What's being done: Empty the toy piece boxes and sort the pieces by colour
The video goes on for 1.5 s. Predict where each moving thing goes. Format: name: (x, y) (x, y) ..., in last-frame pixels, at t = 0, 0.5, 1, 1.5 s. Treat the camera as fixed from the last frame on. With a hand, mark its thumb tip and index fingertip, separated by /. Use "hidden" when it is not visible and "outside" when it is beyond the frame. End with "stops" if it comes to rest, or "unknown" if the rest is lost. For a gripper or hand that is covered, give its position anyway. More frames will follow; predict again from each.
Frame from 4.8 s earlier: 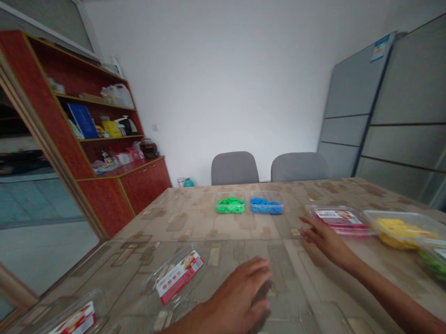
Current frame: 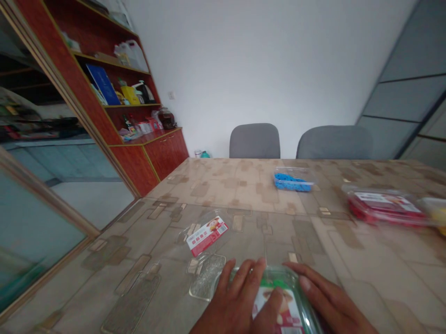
clear box of bright green pieces: (277, 311) (269, 315) (261, 313) (259, 313)
clear lid with three-character red label: (275, 304) (267, 309) (259, 309) (258, 310)
left hand: (265, 313)/(278, 295) (243, 304)/(250, 264) (223, 276)/(231, 268) (221, 280)/(225, 270)
right hand: (298, 275)/(280, 268) (292, 271)/(279, 276) (285, 261)/(286, 288) (280, 260)/(286, 282)

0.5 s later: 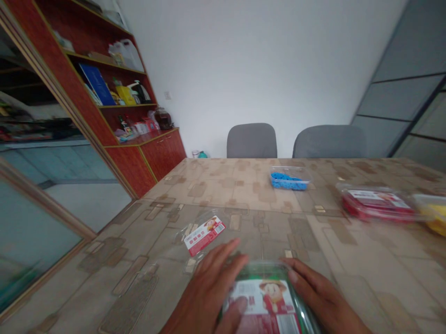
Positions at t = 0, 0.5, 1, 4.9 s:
clear box of bright green pieces: (265, 311) (257, 309) (256, 309) hidden
left hand: (240, 301)/(246, 262) (220, 275)/(228, 266) (218, 278)/(222, 268) (197, 249)/(199, 223)
right hand: (287, 267)/(275, 273) (280, 258)/(282, 284) (275, 257)/(282, 279) unknown

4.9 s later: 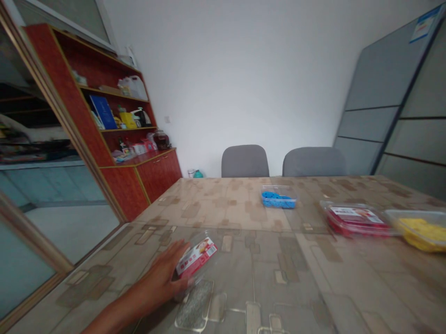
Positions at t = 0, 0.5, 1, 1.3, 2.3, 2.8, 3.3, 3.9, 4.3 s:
clear box of blue pieces: (278, 199) (278, 199) (278, 199) (278, 199) (268, 307) (248, 321) (248, 318) (262, 327) (262, 327)
clear lid with four-character red label: (194, 257) (196, 259) (193, 259) (193, 259) (193, 259) (200, 257) (208, 257) (257, 316) (257, 316)
left hand: (188, 276)/(190, 246) (189, 279)/(196, 248) (233, 288)/(245, 254) (243, 286)/(252, 250) outside/(257, 264) (206, 293)/(209, 247) (197, 301)/(206, 236) outside/(253, 292) outside/(253, 292)

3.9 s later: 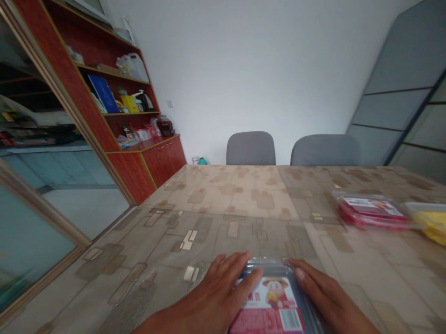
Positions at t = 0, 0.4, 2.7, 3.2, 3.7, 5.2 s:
clear box of blue pieces: (270, 309) (271, 309) (269, 320) (269, 321) (268, 303) (287, 281)
clear lid with four-character red label: (267, 300) (267, 299) (266, 310) (266, 311) (263, 295) (286, 271)
left hand: outside/(261, 275) (241, 328)/(261, 276) outside/(263, 295) outside/(264, 293) (230, 300)/(248, 278) outside/(267, 250)
right hand: (296, 271)/(280, 271) (285, 260)/(288, 285) unknown

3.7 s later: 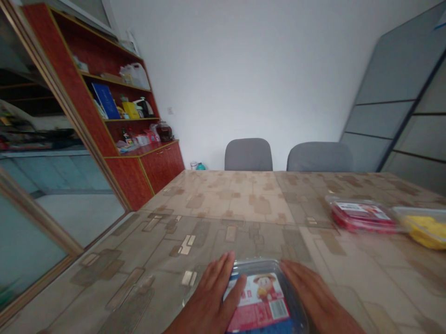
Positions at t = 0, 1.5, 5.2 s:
clear box of blue pieces: (265, 306) (282, 284) (313, 263)
clear lid with four-character red label: (259, 298) (280, 273) (312, 252)
left hand: (228, 306)/(246, 282) outside/(263, 254) (299, 294)/(286, 227)
right hand: (281, 320)/(270, 275) (306, 307)/(281, 256) (328, 233)/(326, 240)

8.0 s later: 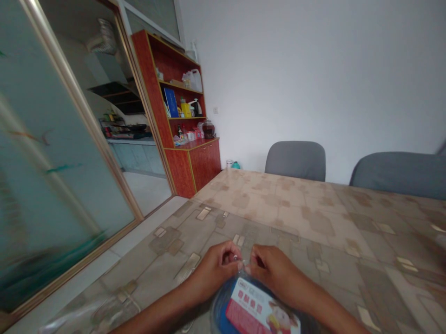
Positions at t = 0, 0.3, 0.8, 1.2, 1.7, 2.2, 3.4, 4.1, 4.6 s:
clear box of blue pieces: (258, 315) (257, 318) (256, 317) (255, 321) (253, 324) (256, 324) (244, 285) (239, 282) (255, 281)
clear lid with four-character red label: (259, 310) (260, 313) (259, 312) (256, 318) (256, 317) (260, 316) (257, 261) (172, 237) hidden
left hand: (243, 267)/(238, 265) (244, 278)/(236, 270) (245, 279)/(236, 271) (247, 284)/(236, 276) (240, 267)/(236, 276) (246, 260)/(243, 267) (243, 220)/(241, 213) (149, 230)/(153, 226) unknown
right hand: (250, 268)/(257, 272) (249, 271)/(253, 275) (250, 273)/(250, 275) (246, 279)/(250, 284) (243, 269)/(253, 277) (262, 287)/(280, 299) (290, 262)/(281, 238) (267, 271)/(264, 270) (278, 250)/(275, 255)

